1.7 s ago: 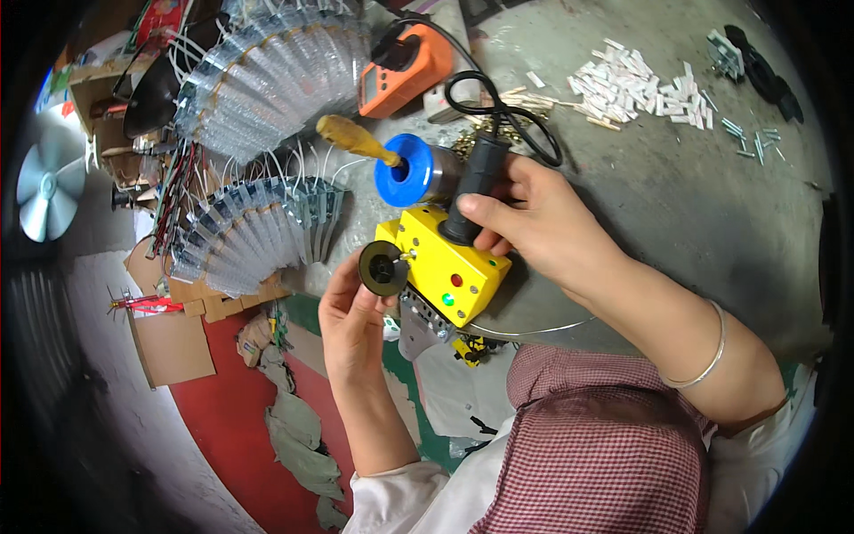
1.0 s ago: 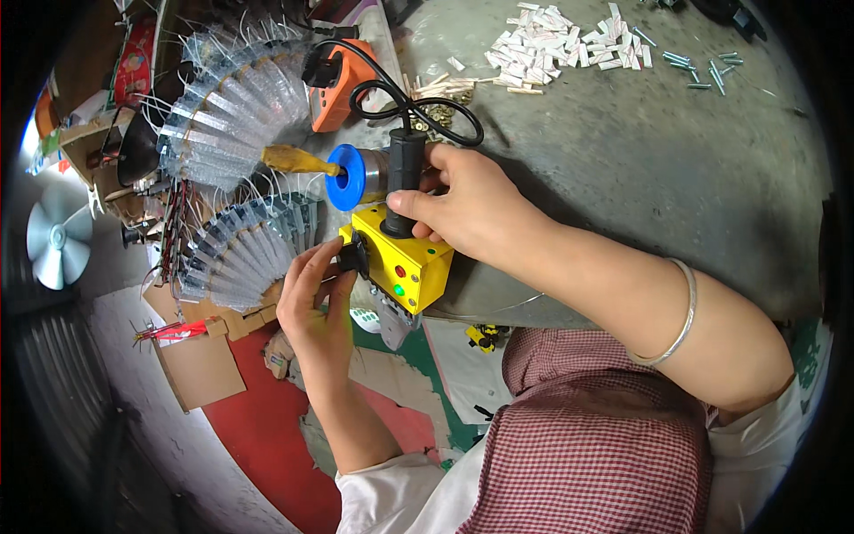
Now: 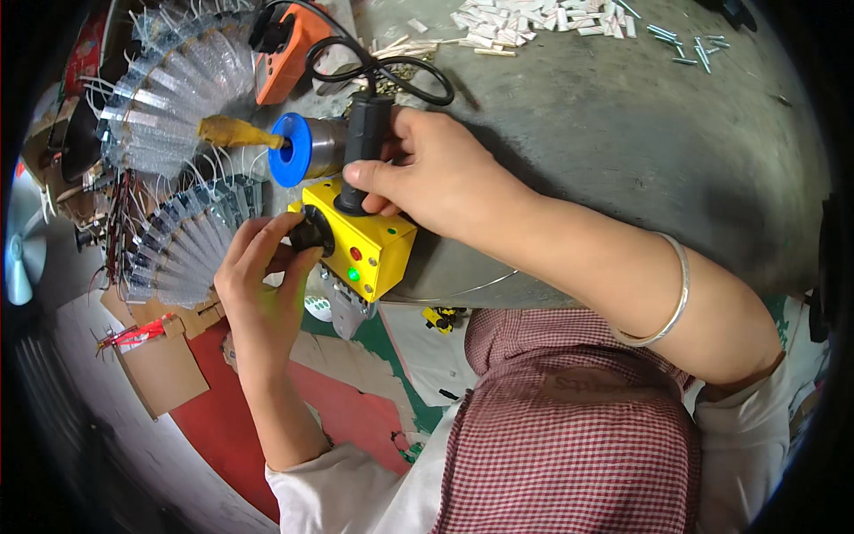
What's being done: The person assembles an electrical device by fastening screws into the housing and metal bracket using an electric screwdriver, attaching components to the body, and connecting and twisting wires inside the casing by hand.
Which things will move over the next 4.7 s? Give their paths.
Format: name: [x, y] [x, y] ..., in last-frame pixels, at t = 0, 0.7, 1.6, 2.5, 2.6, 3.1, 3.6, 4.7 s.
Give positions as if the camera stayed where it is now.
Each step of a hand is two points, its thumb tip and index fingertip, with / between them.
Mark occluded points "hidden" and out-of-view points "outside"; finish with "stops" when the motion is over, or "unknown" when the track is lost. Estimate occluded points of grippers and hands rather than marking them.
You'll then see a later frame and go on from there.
black round dial knob: [311, 232] [316, 235] [329, 233] [309, 239] stops
left hand: [307, 252]/[298, 216] [347, 241]/[308, 230] [342, 234]/[326, 215] [356, 314]/[354, 293] [354, 310]/[350, 290] [351, 311]/[345, 294] [348, 312]/[343, 294] [350, 316]/[313, 307]
right hand: [349, 175]/[364, 166] [372, 163]/[388, 153] [397, 137]/[411, 135] [331, 319]/[323, 313] [337, 315]/[329, 309] [337, 297]/[335, 292] [331, 297]/[331, 294] [299, 33]/[282, 7]

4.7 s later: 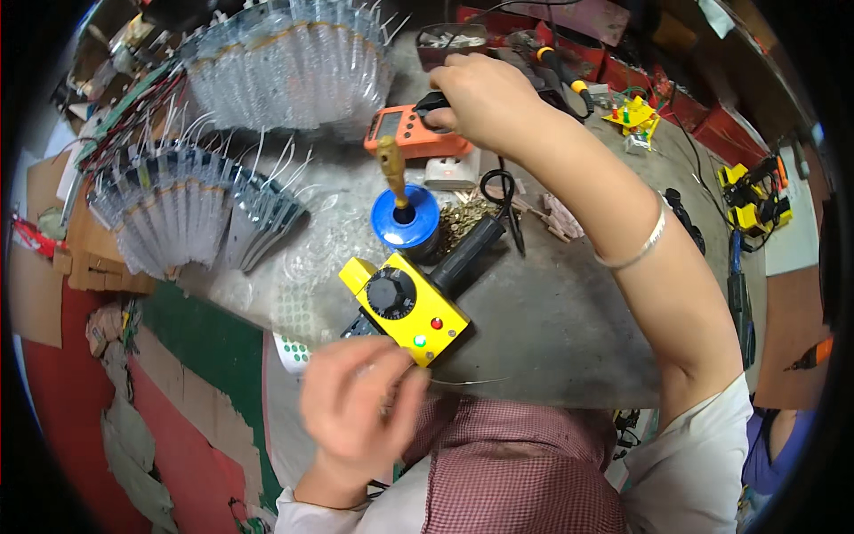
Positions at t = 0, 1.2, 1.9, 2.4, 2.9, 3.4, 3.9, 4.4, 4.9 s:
yellow pipe welder with indicator lights and cord: [411, 307] [321, 451] [329, 390] hidden hidden hidden hidden hidden hidden
metal heating plate with perforated bracket: [264, 224] [264, 224] [264, 224] [264, 224] [333, 279] [528, 329] [565, 322] [585, 329] [568, 346]
black rectangular spacer frame: hidden hidden hidden hidden [539, 117] [630, 297] [643, 331] [605, 334] [583, 335]
left hand: [406, 373]/[400, 354] [316, 441]/[278, 374] [344, 391]/[342, 387] [256, 219]/[222, 177] [373, 320]/[292, 199] [541, 381]/[548, 278] [561, 349]/[596, 269] [578, 369]/[611, 290] [573, 342]/[608, 337]

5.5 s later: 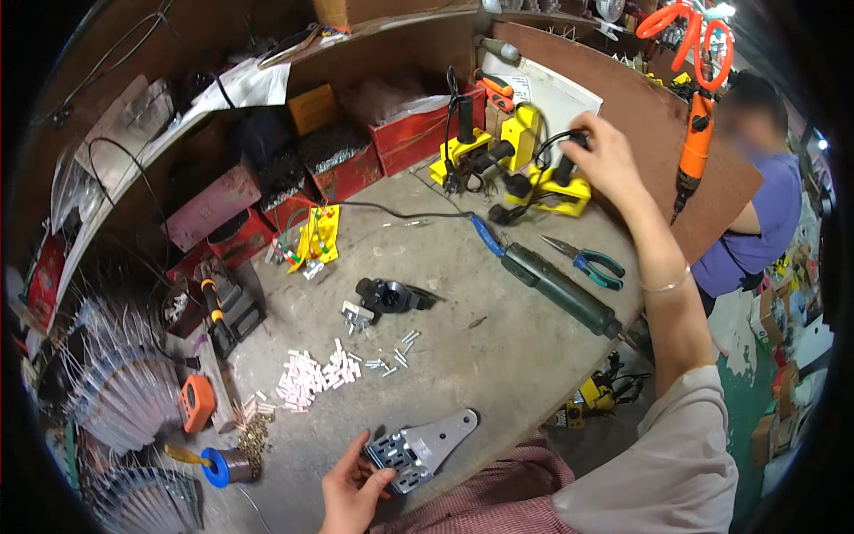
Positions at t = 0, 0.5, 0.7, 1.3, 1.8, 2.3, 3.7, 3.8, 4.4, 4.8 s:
metal heating plate with perforated bracket: [416, 451] [417, 449] [414, 462] [417, 466] [430, 433] [426, 439] [404, 455] [403, 459] [404, 466] [404, 470]
black rectangular spacer frame: [378, 463] [378, 464] [370, 477] [379, 483] hidden hidden [381, 475] stops
open yellow housing with black handle and cord: [559, 191] [665, 270] [621, 248] hidden [266, 505] [329, 478] [377, 494] [379, 492] [372, 488] [370, 486]
left hand: [388, 472]/[364, 436] [390, 479]/[354, 446] [391, 503]/[386, 489] outside/[135, 520] [232, 529]/[220, 507] [298, 500]/[289, 475] [402, 497]/[367, 433] [404, 497]/[368, 431] [411, 507]/[352, 430] [415, 507]/[343, 427]
right hand: [562, 144]/[574, 132] [662, 164]/[678, 171] [693, 151]/[691, 169] outside [375, 464]/[370, 449] [367, 469]/[360, 461] [412, 398]/[414, 393] [414, 444]/[415, 436] [390, 453]/[387, 443] [386, 455]/[387, 448]

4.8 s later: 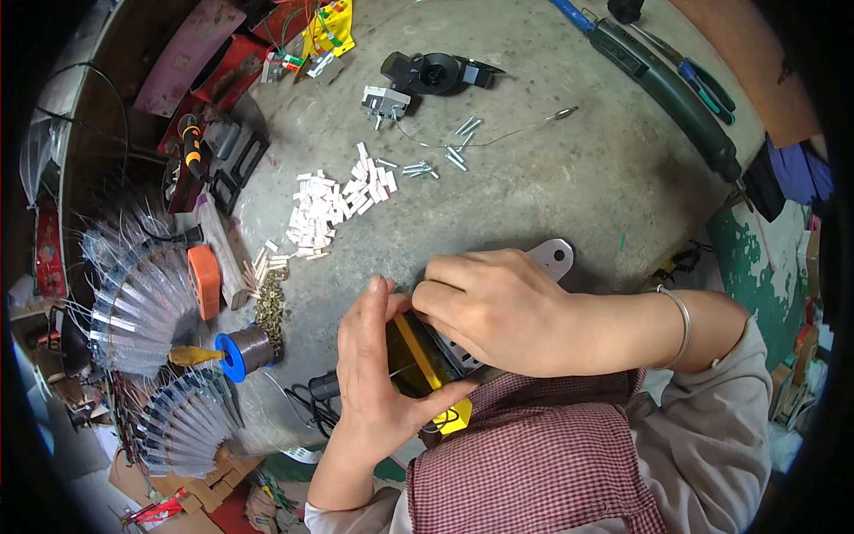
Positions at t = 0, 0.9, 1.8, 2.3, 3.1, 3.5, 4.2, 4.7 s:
metal heating plate with perforated bracket: [464, 347] [534, 272] [483, 309] [488, 308] [485, 319] stops
black rectangular spacer frame: [430, 350] [449, 360] [433, 355] stops
open yellow housing with black handle and cord: [414, 360] [417, 370] [421, 373] [434, 376] [436, 380] [431, 374] [428, 375] [422, 384]
dark green electric screwdriver: [667, 97] [667, 97] [667, 97] [686, 134] [593, 205] [587, 198] [583, 201] [622, 190]
left hand: [471, 388]/[369, 277] [473, 385]/[355, 288] [456, 374]/[381, 288] [466, 368]/[390, 276] [468, 370]/[390, 276] [469, 372]/[379, 277] [475, 374]/[380, 281] [465, 382]/[399, 283]
right hand: [436, 314]/[437, 304] [441, 330]/[434, 312] [563, 188]/[568, 145] [734, 116]/[618, 63] [661, 141]/[606, 131] [650, 139]/[602, 135] [645, 137]/[595, 137] [693, 132]/[633, 111]

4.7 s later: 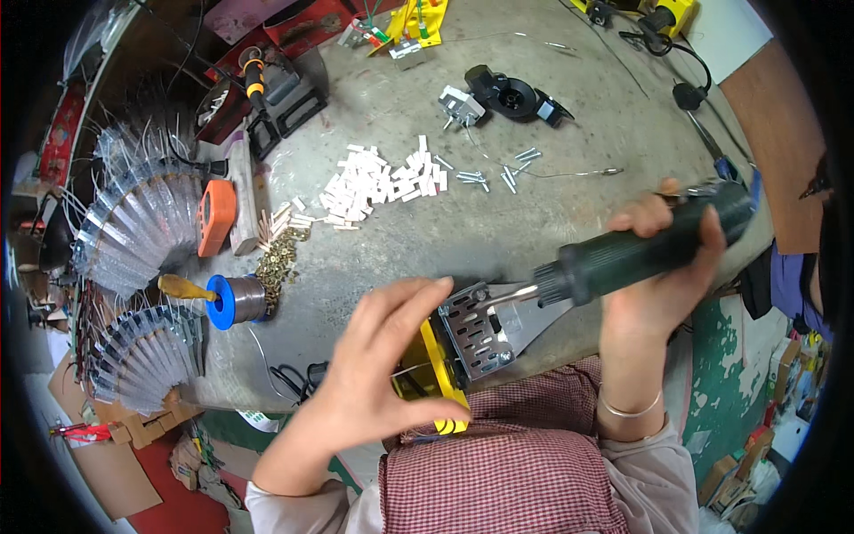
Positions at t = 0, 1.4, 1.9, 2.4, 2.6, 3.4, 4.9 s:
black rectangular spacer frame: [448, 350] hidden [441, 322] [441, 322] [441, 326] [437, 336] [435, 333]
open yellow housing with black handle and cord: [427, 374] [426, 356] [426, 356] [426, 356] [425, 346] [398, 348] [402, 347]
dark green electric screwdriver: [643, 247] [654, 279] [646, 306] [630, 308] [625, 310] [624, 297] [621, 301]
small silver screw: hidden [479, 350] [478, 372] [468, 370] [466, 369] stops
left hand: [461, 383]/[437, 272] [471, 354]/[464, 347] [469, 372]/[501, 339] [454, 371]/[467, 330] [454, 381]/[462, 341] [461, 388]/[436, 348] [454, 381]/[441, 355]
right hand: [715, 217]/[672, 185] [736, 253]/[702, 222] [720, 282]/[686, 253] [701, 281]/[667, 256] [697, 281]/[659, 259] [690, 263]/[651, 246] [690, 267]/[649, 249]

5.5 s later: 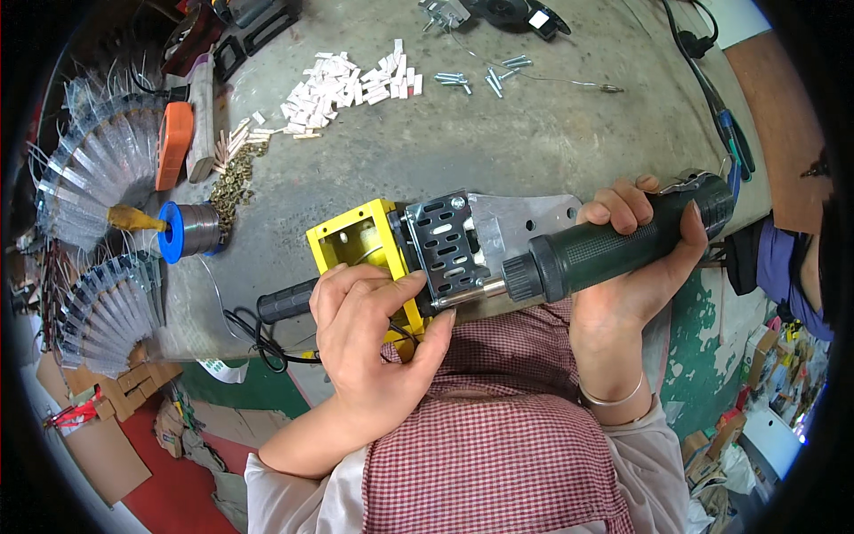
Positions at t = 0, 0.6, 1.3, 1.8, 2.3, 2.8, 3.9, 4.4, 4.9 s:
metal heating plate with perforated bracket: [474, 242] [471, 243] [479, 241] [485, 243] [482, 249] [479, 241] [482, 246] [446, 268] [447, 262]
black rectangular spacer frame: [410, 254] [407, 252] [423, 257] [429, 262] [427, 263] [416, 267] [417, 278] stops
open yellow housing with black handle and cord: [363, 258] [363, 258] [382, 282] [389, 286] [386, 289] [375, 294] [369, 292] [390, 274] [398, 285]
dark green electric screwdriver: [619, 242] [630, 252] [613, 145] [592, 132] [582, 126] [713, 59] [680, 96] stops
small silver screw: hidden hidden hidden hidden hidden hidden [513, 48] [429, 235] hidden
left hand: [439, 318]/[419, 281] [448, 319]/[409, 260] [348, 344]/[318, 279] [345, 333]/[340, 274] [342, 333]/[337, 276] [327, 343]/[313, 299] [336, 326]/[338, 310] [450, 311]/[372, 175] [455, 314]/[381, 173]
right hand: [699, 212]/[654, 185] [718, 223]/[670, 188] [680, 98]/[637, 91] [650, 79]/[616, 95] [635, 68]/[601, 88] [731, 40]/[689, 21] [531, 57]/[532, 47] [448, 247]/[453, 231] [451, 281]/[450, 254]

